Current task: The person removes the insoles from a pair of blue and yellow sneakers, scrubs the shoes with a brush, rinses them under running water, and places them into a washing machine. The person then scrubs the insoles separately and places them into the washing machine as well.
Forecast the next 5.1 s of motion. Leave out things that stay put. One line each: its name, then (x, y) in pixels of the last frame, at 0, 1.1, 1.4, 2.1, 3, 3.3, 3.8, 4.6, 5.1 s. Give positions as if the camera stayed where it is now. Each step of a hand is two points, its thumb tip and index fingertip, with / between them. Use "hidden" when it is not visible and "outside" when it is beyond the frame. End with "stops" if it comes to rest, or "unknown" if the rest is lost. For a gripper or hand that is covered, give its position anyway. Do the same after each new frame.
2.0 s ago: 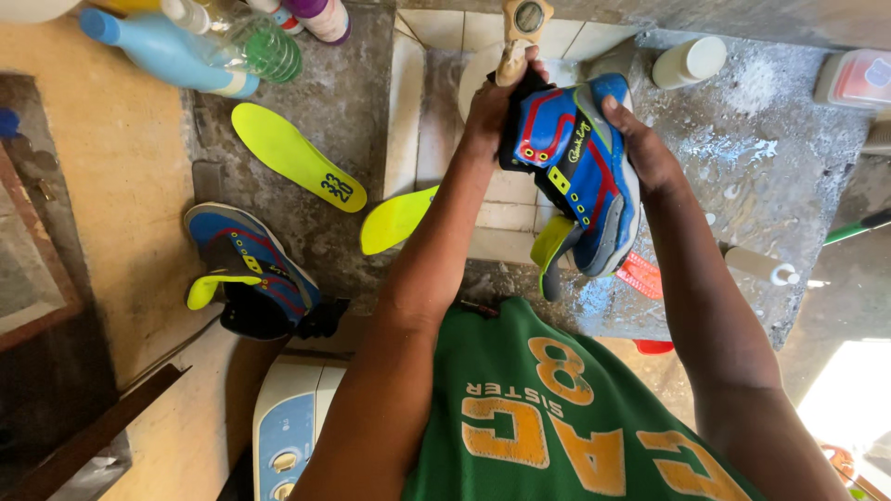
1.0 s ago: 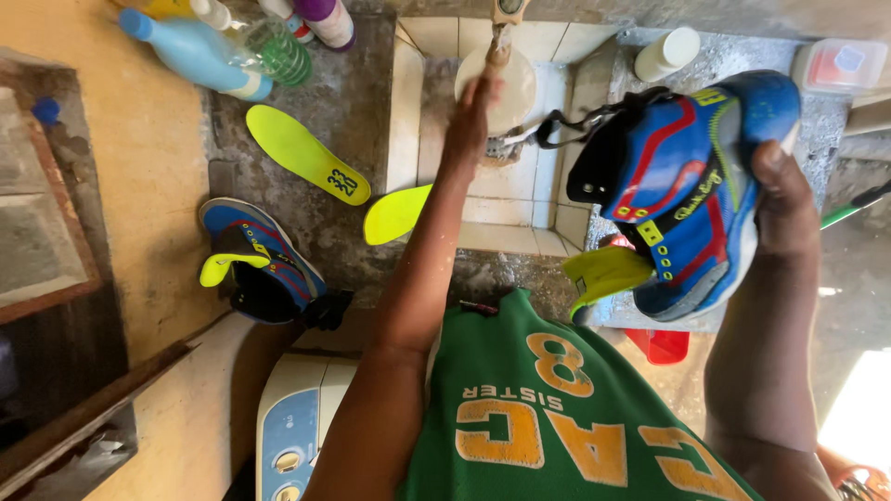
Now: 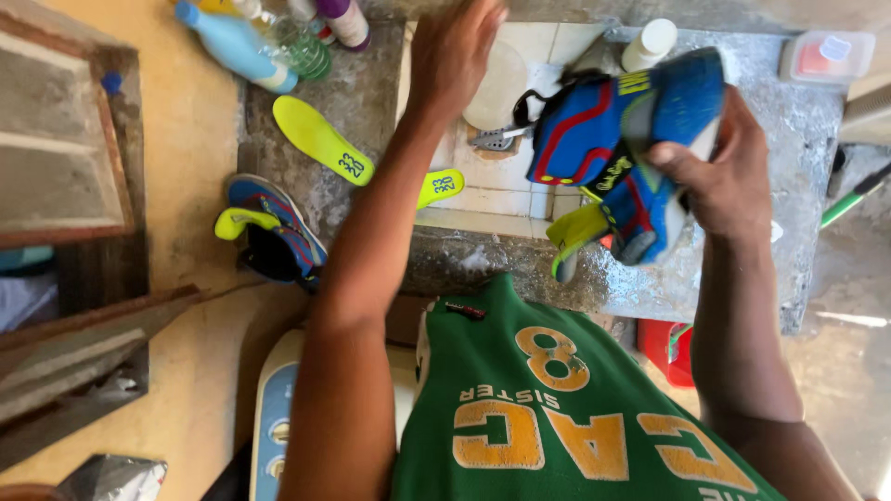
blue high-top sneaker: (629, 153) (493, 156) (483, 188) (481, 302) (529, 256) (529, 286) (510, 278) (405, 410) (403, 401)
beige washing machine lid: (330, 358) (330, 358) (363, 435) outside outside stops
white perforated inner spinner cover: hidden hidden hidden (352, 494) (325, 446) (320, 442) (318, 460) stops
left hand: (484, 28)/(486, 27) (431, 434)/(452, 422) (433, 446)/(445, 424) outside (327, 484)/(333, 465) (339, 456)/(337, 439) (486, 364)/(468, 333) (396, 449)/(402, 441) (383, 442)/(373, 437)
right hand: (668, 153)/(680, 103) (530, 164)/(524, 151) (537, 188)/(533, 183) (526, 314)/(505, 288) (578, 269)/(559, 232) (582, 303)/(546, 249) (558, 288)/(496, 238) (438, 407)/(376, 391) (399, 371)/(396, 360)

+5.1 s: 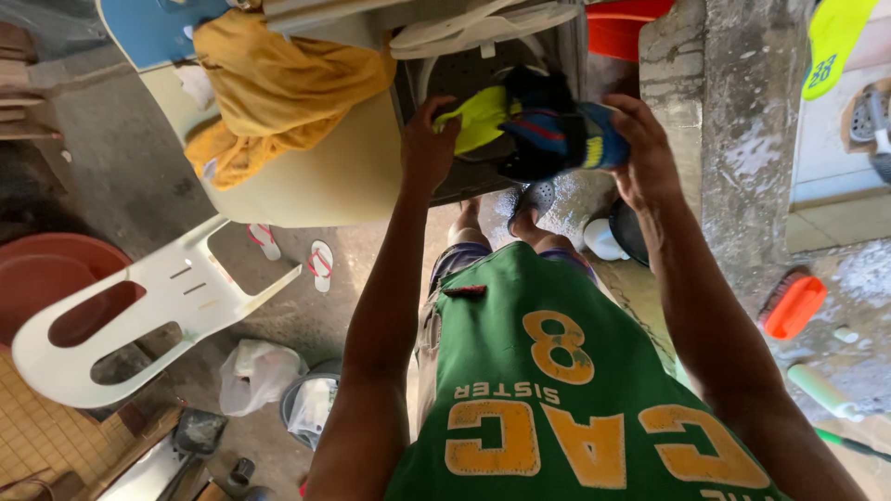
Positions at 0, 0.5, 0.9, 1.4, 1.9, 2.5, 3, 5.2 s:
blue high-top sneaker: (543, 128) (560, 150) (497, 120) (496, 108) (499, 110) (494, 173) (503, 158) (864, 84)
left hand: (457, 119)/(450, 100) (477, 103)/(483, 103) (470, 82)/(472, 84) (494, 75)/(455, 38) (493, 70)/(460, 42) (434, 161)/(446, 142) (423, 160)/(438, 156) outside
right hand: (618, 110)/(606, 97) (636, 159)/(626, 134) (540, 102)/(542, 80) (513, 95)/(530, 69) (551, 177)/(549, 155) (538, 170)/(551, 79) (558, 191)/(546, 92) unknown

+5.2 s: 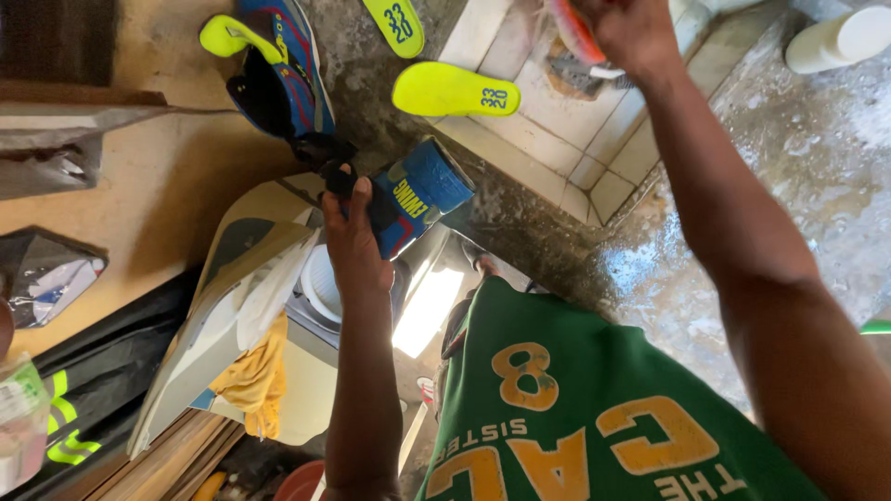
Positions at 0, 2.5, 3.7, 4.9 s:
blue high-top sneaker: (411, 198) (396, 181) (413, 243) (352, 299)
left hand: (361, 185)/(349, 168) (331, 163)/(336, 145) (382, 258)/(362, 215) (324, 343)/(302, 335)

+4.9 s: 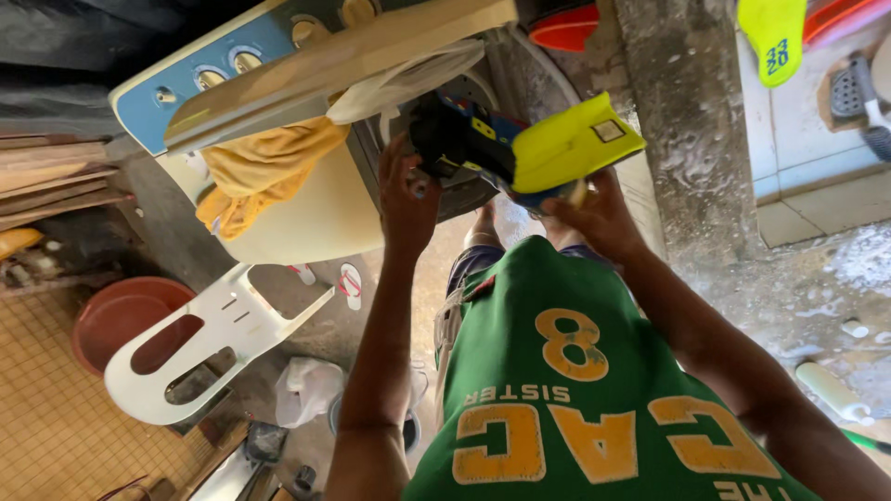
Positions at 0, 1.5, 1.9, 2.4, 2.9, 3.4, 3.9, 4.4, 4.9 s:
blue high-top sneaker: (515, 150) hidden hidden (446, 131) stops
blue high-top sneaker: hidden hidden hidden hidden outside (841, 46) outside (838, 196) (784, 207)
left hand: (436, 177)/(420, 149) (433, 101)/(433, 106) (448, 103)/(439, 107) (563, 133)/(553, 113) outside (737, 22)/outside (875, 171)/(869, 160) (781, 210)/(793, 182) (823, 121)/(752, 156)
right hand: (549, 203)/(564, 152) (428, 170)/(428, 136) (426, 166)/(428, 134) (579, 201)/(582, 178) (703, 246)/(713, 217) (834, 244)/(848, 211) (876, 277)/(860, 218) (869, 249)/(839, 211) (826, 250)/(816, 218)

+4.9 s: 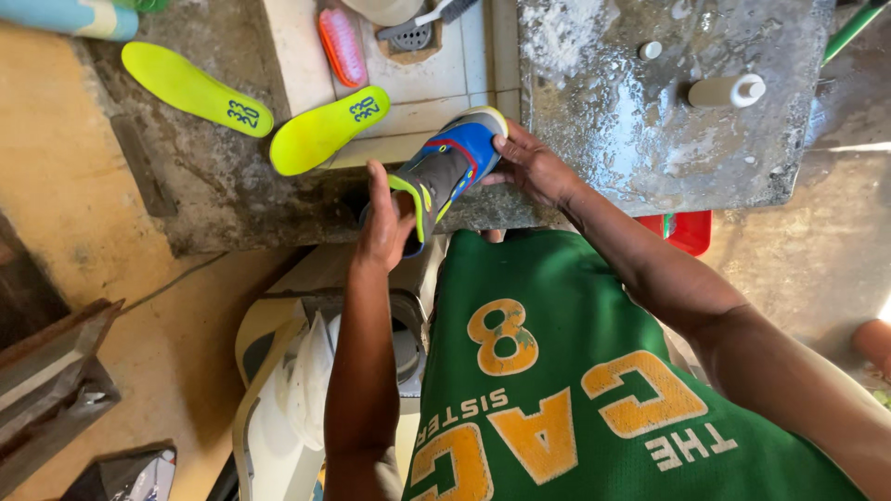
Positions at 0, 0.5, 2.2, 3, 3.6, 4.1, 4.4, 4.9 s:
blue high-top sneaker: (445, 174) (401, 192) (416, 170) (415, 125) (371, 169) (405, 141) (411, 125) (425, 132)
small white squeeze bottle: (727, 92) (727, 92) (361, 126) (407, 17) (279, 179) (319, 97) (329, 131) (371, 107)
left hand: (369, 167)/(415, 166) (316, 197)/(408, 166) (322, 138)/(417, 66) (451, 134)/(463, 84) (475, 145)/(431, 75) (315, 135)/(404, 64) (309, 136)/(408, 69) (323, 131)/(422, 53)
right hand: (496, 137)/(476, 122) (592, 150)/(581, 146) (346, 134)/(273, 128) (414, 18)/outside (309, 150)/(232, 155) (337, 138)/(285, 148) (352, 93)/(290, 90) (415, 63)/(359, 35)

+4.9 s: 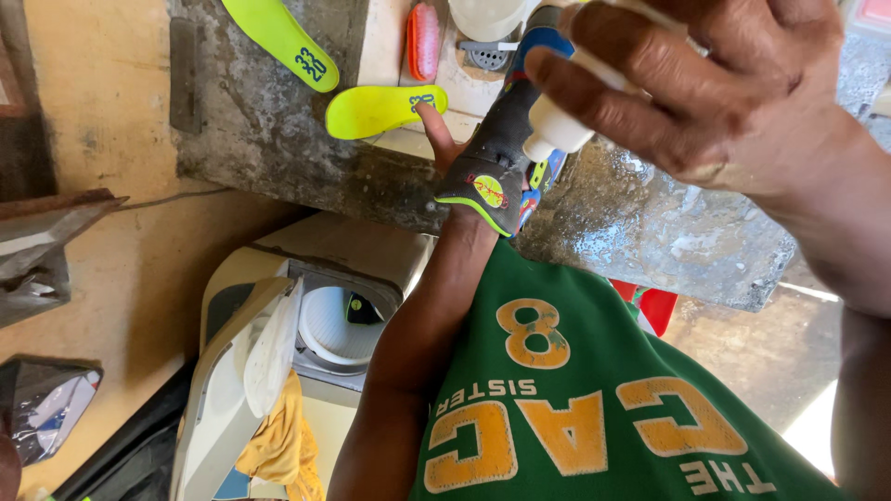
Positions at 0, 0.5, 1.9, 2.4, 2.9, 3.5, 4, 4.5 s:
blue high-top sneaker: (508, 146) (418, 196) (406, 193) (415, 188) (421, 169) (423, 171) (420, 172) (390, 166)
orange scrub brush: (422, 42) (422, 42) (428, 31) hidden hidden (430, 109) (424, 164) (426, 207)
small white squeeze bottle: (571, 111) (806, 107) (771, 126) stops
left hand: (414, 111)/(538, 80) (324, 198)/(416, 174) (343, 188)/(415, 163) (342, 188)/(420, 159) (350, 159)/(426, 135) (347, 161)/(421, 135) (351, 154)/(421, 136) (308, 154)/(395, 123)
right hand: (590, 89)/(565, 51) (764, 112)/(796, 92) (407, 70)/(391, 51) unknown

